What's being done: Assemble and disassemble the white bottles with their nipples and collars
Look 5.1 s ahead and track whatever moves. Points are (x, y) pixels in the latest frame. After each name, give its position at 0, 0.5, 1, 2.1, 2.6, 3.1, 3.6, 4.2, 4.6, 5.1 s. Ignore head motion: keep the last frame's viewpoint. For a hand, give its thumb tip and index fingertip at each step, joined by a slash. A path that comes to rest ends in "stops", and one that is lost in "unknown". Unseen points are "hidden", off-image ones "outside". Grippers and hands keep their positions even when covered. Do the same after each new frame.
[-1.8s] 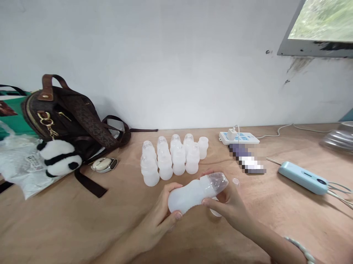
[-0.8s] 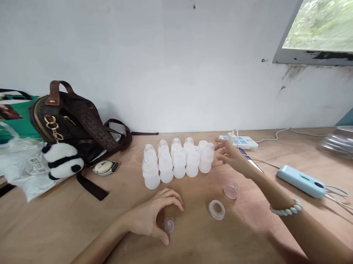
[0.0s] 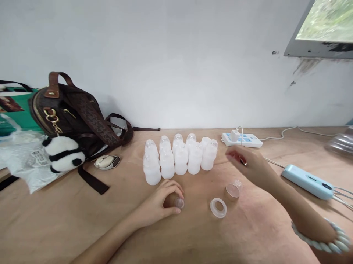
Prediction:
white baby bottle body: (205, 144) (205, 144) (205, 144) (205, 144) (213, 142) (193, 186) (184, 178) (184, 178) (192, 185) (188, 184)
clear silicone nipple: (179, 202) (200, 198) (203, 199) (203, 198) (202, 198) (202, 198) (208, 191) (209, 184) (212, 176) (216, 181)
translucent screw collar ring: (218, 208) (215, 189) (203, 200) (203, 200) (202, 200) (202, 200) (207, 192) (208, 186) (209, 178) (209, 182)
left hand: (183, 213)/(183, 204) (204, 210)/(204, 195) (209, 209)/(205, 189) (202, 206)/(209, 191) (204, 206)/(205, 185) (199, 200)/(189, 176) (182, 182)/(180, 173) (182, 181)/(180, 172) (189, 192)/(188, 181) (182, 182)/(182, 177)
right hand: (228, 156)/(228, 160) (218, 196)/(212, 195) (204, 194)/(205, 194) (228, 151)/(229, 156) (223, 133)/(222, 128) (207, 177)/(206, 180) (201, 194)/(198, 189) (201, 185)/(201, 181) (209, 176)/(203, 170) (204, 186)/(204, 172)

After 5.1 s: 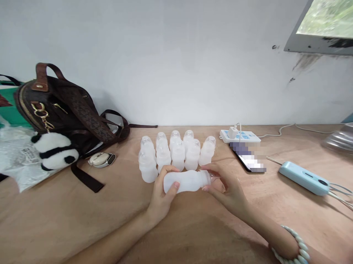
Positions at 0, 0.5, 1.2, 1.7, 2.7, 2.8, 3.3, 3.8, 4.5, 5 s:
white baby bottle body: (184, 182) (186, 178) (188, 182) (185, 180) (188, 184) (187, 182) (187, 181) (189, 186) (198, 182) (204, 185)
clear silicone nipple: (213, 178) (213, 171) (215, 178) (214, 175) (216, 173) (215, 171) (215, 171) (217, 179) (222, 171) hidden
translucent screw collar ring: (206, 179) (205, 173) (209, 179) (206, 176) (207, 176) (207, 174) (206, 175) (208, 180) (214, 174) (204, 176)
clear dome bottle cap: (233, 187) (233, 187) (233, 187) (233, 187) (233, 187) (233, 187) (237, 167) (218, 179) (224, 171) (204, 170)
left hand: (179, 180)/(178, 174) (183, 182)/(180, 173) (185, 186)/(182, 176) (182, 182)/(180, 173) (186, 190)/(182, 179) (185, 189)/(181, 178) (185, 188)/(180, 177) (187, 192)/(184, 181) (195, 194)/(194, 176) (204, 205)/(205, 183)
right hand: (201, 183)/(201, 169) (207, 176)/(206, 172) (211, 167)/(204, 165) (207, 180)/(203, 164) (225, 166)/(220, 164) (226, 176)/(226, 167) (223, 171)/(221, 161) (202, 191)/(198, 173) (208, 182)/(217, 162) (202, 192)/(203, 183)

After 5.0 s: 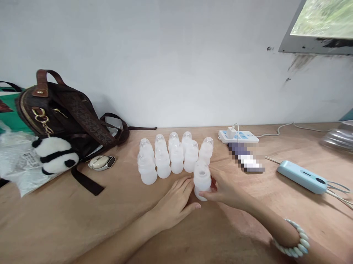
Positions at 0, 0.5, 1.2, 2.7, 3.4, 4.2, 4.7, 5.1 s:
white baby bottle body: (202, 186) (211, 163) (204, 157) stops
clear dome bottle cap: (202, 171) (215, 151) (208, 144) stops
left hand: (203, 206)/(203, 184) (197, 207)/(201, 189) (192, 200)/(192, 202) (182, 204)/(180, 210) (169, 196)/(167, 203) outside/(312, 239) (237, 223)/(234, 202) (201, 216)/(214, 188)
right hand: (201, 193)/(202, 184) (207, 172)/(211, 170) (207, 171)/(210, 172) (191, 184)/(196, 189) (192, 180)/(197, 187) (185, 192)/(187, 196) unknown

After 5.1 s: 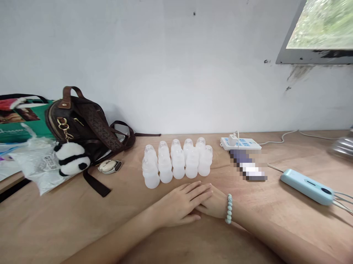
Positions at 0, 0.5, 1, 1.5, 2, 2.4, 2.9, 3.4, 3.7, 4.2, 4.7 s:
white baby bottle body: (151, 175) (151, 175) (151, 175) (151, 174) (163, 205) (183, 198) (186, 202) (181, 216) (189, 214) (179, 195) (182, 199)
clear dome bottle cap: (148, 161) (148, 161) (148, 161) (149, 161) (162, 190) (203, 187) (204, 192) (210, 197) (220, 188) (221, 177) (219, 179)
translucent screw collar ring: hidden hidden hidden (150, 166) (163, 196) (197, 190) (198, 195) (200, 202) (204, 200) (184, 185) (196, 191)
clear silicone nipple: hidden hidden hidden hidden hidden (203, 186) (205, 192) (210, 197) (211, 193) (186, 181) (203, 189)
left hand: (201, 221)/(214, 194) (186, 213)/(196, 198) (163, 205)/(163, 213) (159, 180)/(143, 172) (169, 212)/(168, 195) (190, 207)/(193, 189) (190, 212)/(187, 195) (184, 204)/(194, 232) (195, 220)/(198, 219) (187, 203)/(185, 187) (190, 208)/(185, 193)

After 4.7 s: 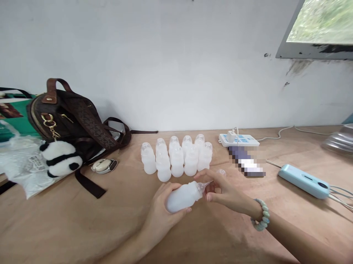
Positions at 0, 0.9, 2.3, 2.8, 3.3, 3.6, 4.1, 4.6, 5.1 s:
white baby bottle body: (181, 198) (182, 204) (144, 179) (146, 172) stops
translucent screw collar ring: (196, 190) (197, 197) (193, 195) (193, 194) stops
clear silicone nipple: (203, 187) (202, 194) (198, 194) (198, 194) (195, 192) stops
left hand: (189, 207)/(184, 192) (190, 217)/(186, 196) (147, 188)/(146, 183) (150, 187)/(135, 194) (180, 214)/(168, 219) (179, 210)/(168, 218) (167, 190)/(164, 199) (153, 171)/(135, 162) (172, 190)/(173, 190)
right hand: (199, 195)/(196, 183) (195, 205)/(194, 194) (196, 201)/(191, 193) (196, 201)/(191, 193) (195, 199)/(188, 190) (195, 199)/(186, 190) (196, 199)/(187, 191) (196, 199)/(187, 190) (193, 201)/(191, 195)

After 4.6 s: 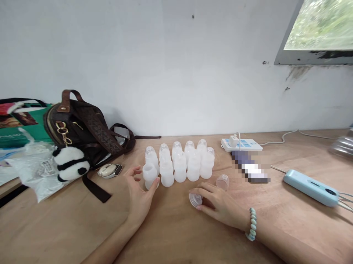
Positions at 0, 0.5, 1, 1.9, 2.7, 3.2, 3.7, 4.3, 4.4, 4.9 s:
translucent screw collar ring: (196, 198) (193, 198) (190, 208) (190, 218) (209, 181) (208, 195) (211, 202) (211, 202) (212, 203) (213, 205)
clear silicone nipple: (197, 199) (197, 198) (194, 207) (196, 218) (186, 214) (187, 217) (181, 212) (178, 215) stops
left hand: (157, 175)/(140, 166) (175, 194)/(176, 194) (194, 204)/(194, 215) (197, 215)/(192, 220) (184, 211)/(180, 215) (179, 206)/(183, 212) (177, 220)/(185, 217) (187, 222)/(183, 217) (189, 222)/(185, 214) (152, 156)/(145, 144)
right hand: (199, 204)/(190, 195) (197, 205)/(194, 199) (196, 216)/(193, 215) (190, 234)/(184, 211) (209, 184)/(205, 174) (215, 201)/(208, 199) (212, 205)/(210, 204) (209, 212)/(211, 205) (209, 212)/(211, 205) (206, 205)/(209, 200)

